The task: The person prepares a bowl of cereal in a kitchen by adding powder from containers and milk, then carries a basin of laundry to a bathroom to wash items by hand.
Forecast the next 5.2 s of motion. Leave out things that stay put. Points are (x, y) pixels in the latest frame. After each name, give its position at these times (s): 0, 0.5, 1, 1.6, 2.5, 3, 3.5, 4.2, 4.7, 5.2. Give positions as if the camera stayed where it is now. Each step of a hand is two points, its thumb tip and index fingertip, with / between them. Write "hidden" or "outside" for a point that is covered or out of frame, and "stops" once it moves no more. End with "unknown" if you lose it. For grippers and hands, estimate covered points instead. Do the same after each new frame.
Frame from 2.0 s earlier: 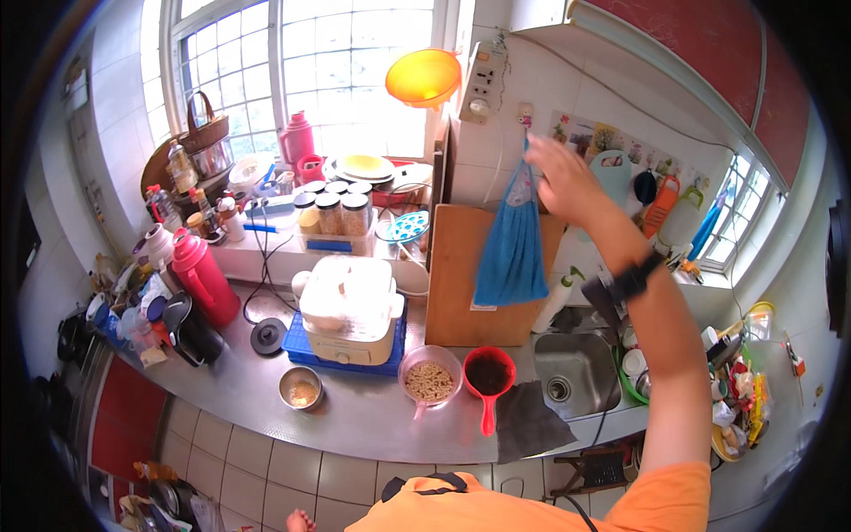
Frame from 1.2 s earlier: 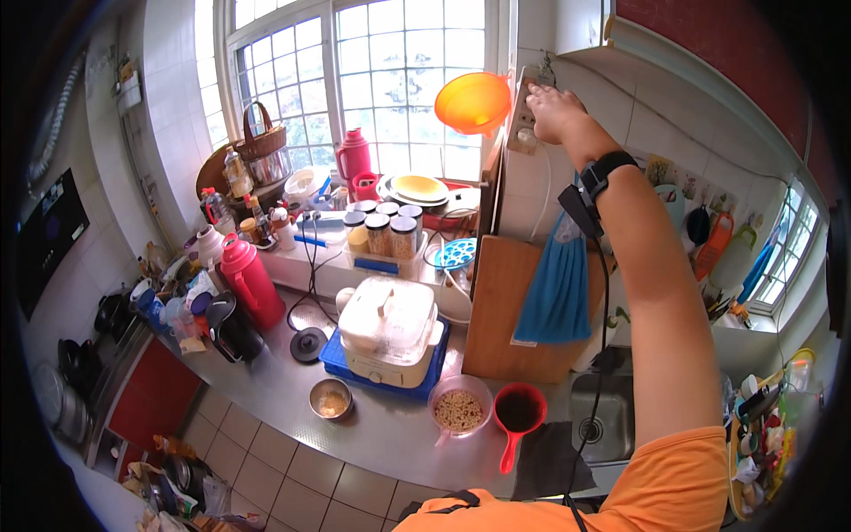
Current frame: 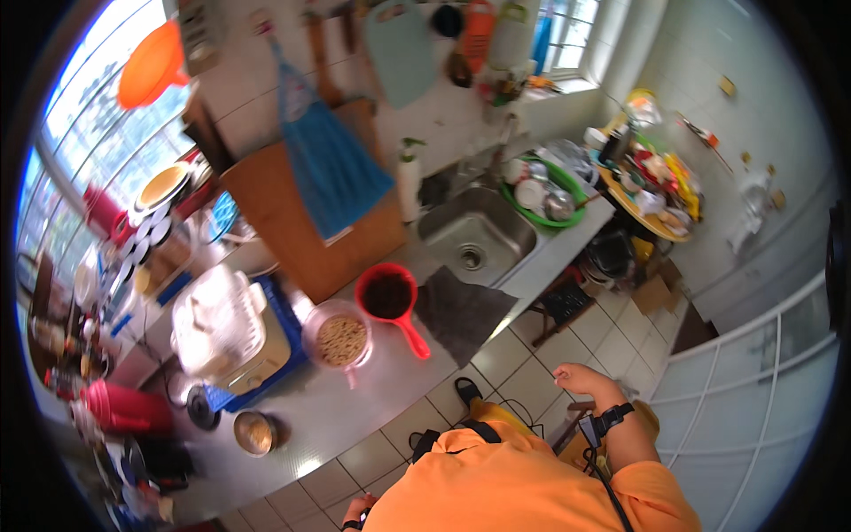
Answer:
left hand: (374, 492)/(379, 498) (399, 449)/(395, 448) (502, 338)/(498, 349) (581, 286)/(577, 288) (660, 286)/(655, 287) (674, 274)/(671, 277) (674, 272)/(669, 272) (746, 332)/(742, 335) (753, 333)/(749, 334) (765, 382)/(762, 385)
right hand: (555, 383)/(555, 377) (599, 376)/(596, 370) (631, 379)/(627, 376) (655, 362)/(652, 360) (690, 382)/(685, 383) (683, 408)/(677, 407) (698, 375)/(693, 374) (734, 348)/(730, 347) (750, 390)/(746, 389) (768, 398)/(763, 403)

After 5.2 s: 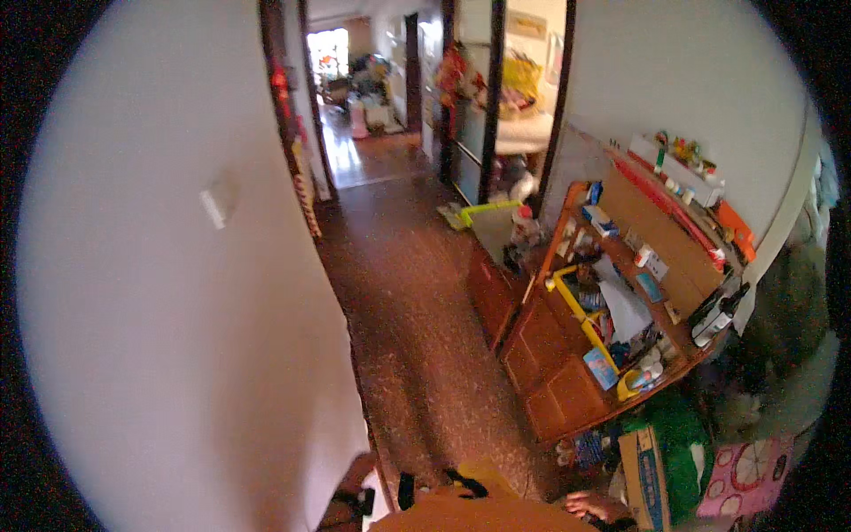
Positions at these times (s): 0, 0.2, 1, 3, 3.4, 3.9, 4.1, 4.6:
left hand: (376, 457)/(379, 452) (349, 379)/(356, 379) (338, 313)/(340, 318) (344, 186)/(344, 188) (344, 149)/(344, 151) (349, 151)/(349, 154) (356, 145)/(356, 148) (388, 105)/(389, 108)
right hand: (577, 503)/(566, 494) (623, 438)/(611, 437) (443, 209)/(439, 217) (414, 154)/(415, 156) (405, 147)/(406, 148) (416, 138)/(416, 139) (414, 136)/(414, 137) (422, 136)/(423, 137)

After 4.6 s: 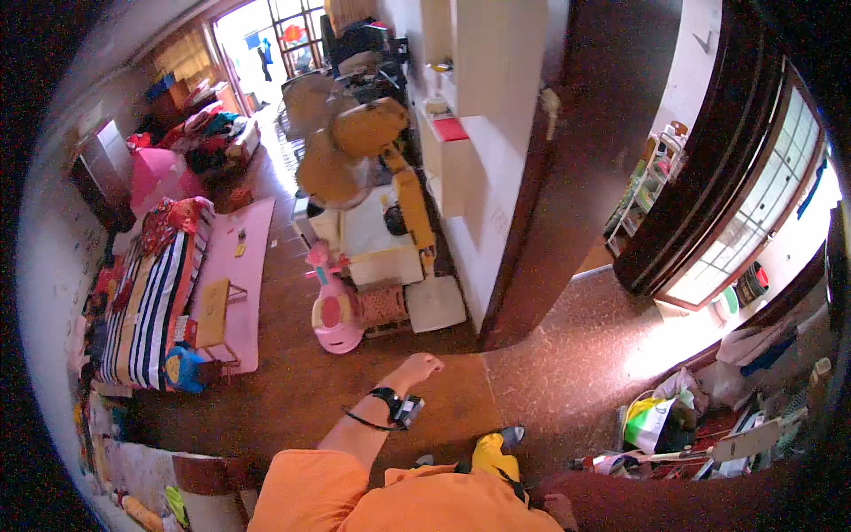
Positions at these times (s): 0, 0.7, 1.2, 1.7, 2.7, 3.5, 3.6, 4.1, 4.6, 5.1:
red-framed frosted glass door: (747, 199) (747, 199) (747, 199) (747, 199) (747, 199) (710, 219) (705, 221) (686, 230) (681, 261) (686, 268)
left hand: (432, 363)/(434, 372) (527, 337)/(521, 348) (623, 276)/(622, 282) (625, 266)/(618, 267) (768, 279)/(764, 286) (739, 260)/(735, 265) (729, 252)/(724, 256) (719, 250)/(714, 255) (715, 279)/(709, 285) (711, 277)/(705, 281)
right hand: (547, 499)/(547, 501) (624, 416)/(620, 417) (655, 390)/(651, 392) (716, 311)/(711, 315) (760, 302)/(755, 308) (747, 350)/(741, 352) (753, 345)/(748, 347) (773, 317)/(770, 319) (769, 291)/(766, 292) (769, 294)/(766, 296)

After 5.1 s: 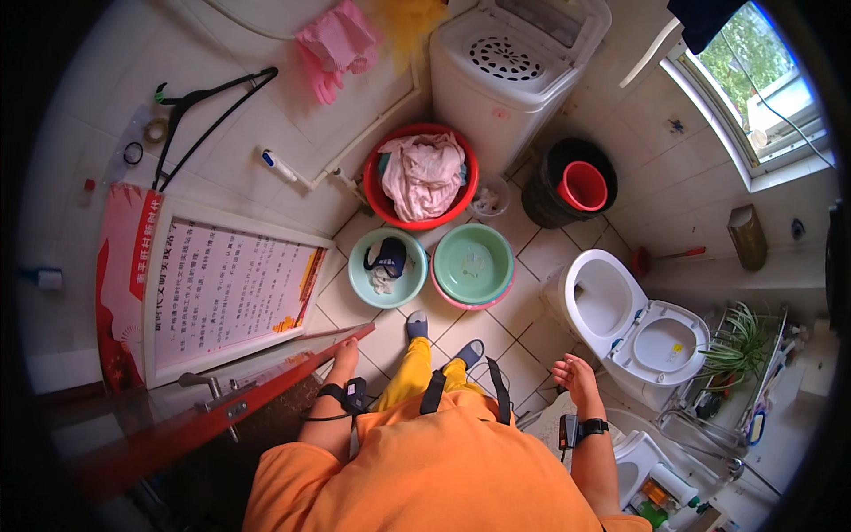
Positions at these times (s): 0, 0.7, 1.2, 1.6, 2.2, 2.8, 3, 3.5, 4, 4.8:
pale green laundry basin: (387, 267) (387, 267) (387, 267) (388, 270) (387, 274) (429, 307) (460, 302) (550, 302) (606, 444) (589, 500)
navy blue cap: (390, 257) (390, 257) (390, 257) (390, 257) (389, 261) (432, 293) (466, 289) (564, 292) (612, 445) (577, 498)
red-framed frosted glass door: (226, 415) (254, 423) (254, 423) (254, 423) (254, 423) (254, 423) (254, 423) (254, 423) hidden hidden
left hand: (354, 340)/(352, 341) (377, 362)/(375, 369) (403, 399)/(401, 404) (413, 386)/(390, 373) (411, 379)/(384, 366) (416, 384)/(399, 387) (407, 377)/(399, 388) (376, 320)/(374, 327) (400, 259)/(397, 267) (514, 320)/(503, 323)
right hand: (571, 361)/(566, 355) (508, 311)/(509, 303) (444, 301)/(448, 290) (435, 289)/(436, 281) (423, 283)/(427, 285) (475, 325)/(475, 324) (506, 329)/(505, 329) (572, 362)/(570, 357) (560, 504)/(560, 490) outside

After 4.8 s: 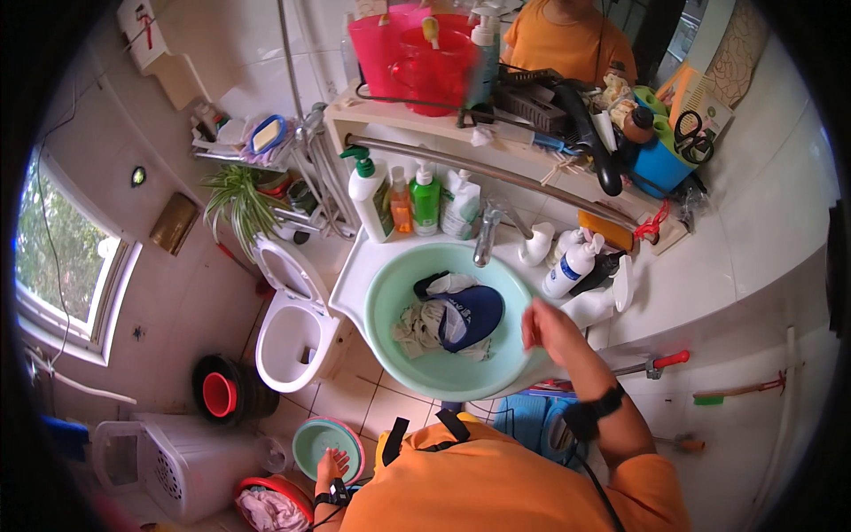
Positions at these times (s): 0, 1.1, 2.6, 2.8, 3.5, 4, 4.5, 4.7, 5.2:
left hand: (325, 448)/(336, 448) (326, 415)/(330, 415) (306, 443)/(310, 444) (304, 436)/(307, 440) (313, 432)/(311, 433) (316, 423)/(320, 424) (313, 424)/(318, 428) stops
right hand: (539, 301)/(525, 325) (504, 414)/(508, 381) (515, 503)/(515, 504) (507, 505)/(506, 508) (509, 487)/(506, 493) (510, 479)/(507, 484) (509, 488)/(509, 483) (506, 485)/(505, 481) (504, 483)/(505, 482)

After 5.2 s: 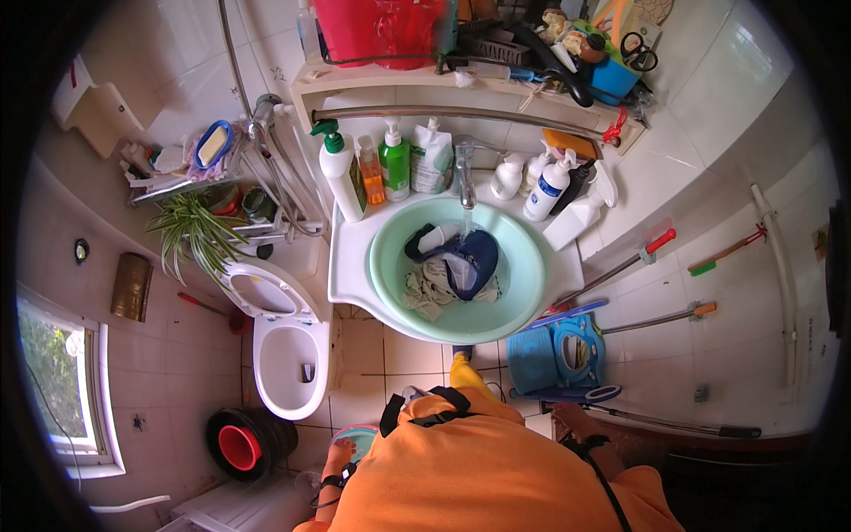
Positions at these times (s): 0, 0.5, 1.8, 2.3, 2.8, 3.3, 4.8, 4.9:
pale green laundry basin: (459, 269) (459, 269) (456, 273) (468, 270) (457, 293) (435, 332) (407, 395) (406, 394)
navy blue cap: (467, 259) (467, 259) (467, 259) (472, 247) (465, 270) (450, 303) (403, 392) (402, 390)
left hand: (347, 439)/(353, 443) (348, 441)/(349, 442) (405, 305)/(388, 304) (436, 319)/(411, 314) (442, 359)/(416, 344) (429, 414)/(411, 399) (422, 438)/(422, 433) (415, 431)/(415, 426)
right hand: (553, 412)/(552, 411) (543, 238)/(540, 193) (521, 285)/(514, 274) (481, 291)/(458, 267) (529, 278)/(525, 271) (520, 305)/(507, 288) (438, 367)/(431, 362) (435, 365)/(428, 360)

